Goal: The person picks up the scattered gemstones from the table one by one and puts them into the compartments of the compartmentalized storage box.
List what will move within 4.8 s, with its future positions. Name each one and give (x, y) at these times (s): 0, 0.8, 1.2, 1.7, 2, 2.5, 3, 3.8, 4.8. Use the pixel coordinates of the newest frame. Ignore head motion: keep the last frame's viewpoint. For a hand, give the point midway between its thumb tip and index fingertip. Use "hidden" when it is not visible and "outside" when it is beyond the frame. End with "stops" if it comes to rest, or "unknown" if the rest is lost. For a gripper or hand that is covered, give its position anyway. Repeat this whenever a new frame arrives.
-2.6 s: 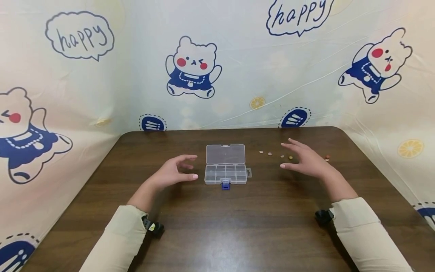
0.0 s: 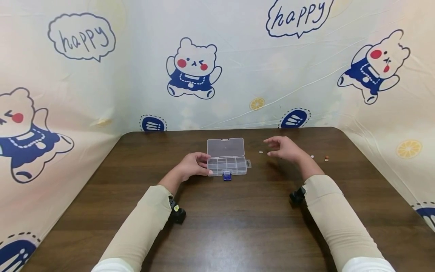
small pale gemstone: (261, 153) (261, 153) (261, 153) (261, 153) (260, 152) (261, 152) (261, 149) (258, 148) (245, 149)
right hand: (261, 148) (260, 149) (258, 150) (256, 152) (255, 153) (256, 152) (255, 149) (252, 150) (240, 151)

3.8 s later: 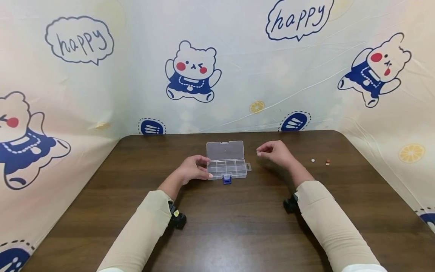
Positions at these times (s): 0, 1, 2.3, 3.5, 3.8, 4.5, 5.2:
small pale gemstone: (258, 152) (245, 152) (231, 151) (217, 156) (214, 160) (214, 170) (214, 170)
right hand: (252, 153) (240, 154) (225, 154) (212, 159) (209, 161) (210, 160) (215, 159)

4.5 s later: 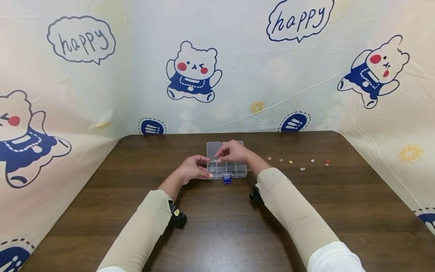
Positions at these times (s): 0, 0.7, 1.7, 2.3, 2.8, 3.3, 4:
right hand: (211, 160) (215, 159) (226, 156) (236, 155) (244, 156) (253, 157) (260, 156)

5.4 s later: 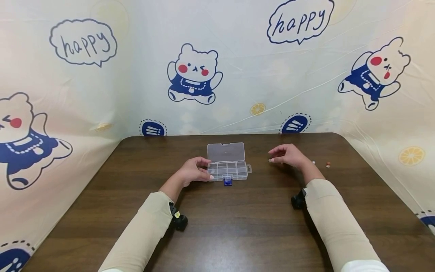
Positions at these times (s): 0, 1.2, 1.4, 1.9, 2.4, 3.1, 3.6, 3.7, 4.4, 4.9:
small pale pink gemstone: (270, 160) (270, 159) (270, 159) (270, 158) (268, 155) (264, 155) (261, 155) (260, 155) (254, 157) (251, 157)
right hand: (264, 158) (264, 161) (264, 162) (264, 160) (263, 156) (260, 156) (256, 157) (256, 158) (249, 159) (245, 159)

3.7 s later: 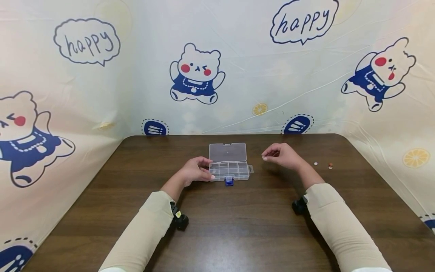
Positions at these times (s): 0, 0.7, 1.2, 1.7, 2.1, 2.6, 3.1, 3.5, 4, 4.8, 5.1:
small pale pink gemstone: (262, 156) (256, 157) (253, 157) (248, 157) (243, 157) (236, 157) (231, 156) (228, 155) (224, 157) (223, 160) (226, 171)
right hand: (258, 158) (251, 159) (247, 159) (242, 159) (238, 159) (231, 160) (226, 160) (223, 158) (220, 160) stops

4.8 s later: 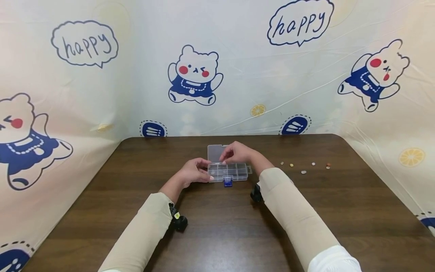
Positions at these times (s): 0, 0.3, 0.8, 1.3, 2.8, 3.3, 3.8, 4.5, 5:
small pale pink gemstone: (222, 161) (225, 172) stops
right hand: (216, 163) (216, 160) (220, 157) (223, 159) (244, 160) (254, 158) (262, 156) (274, 157) (278, 159)

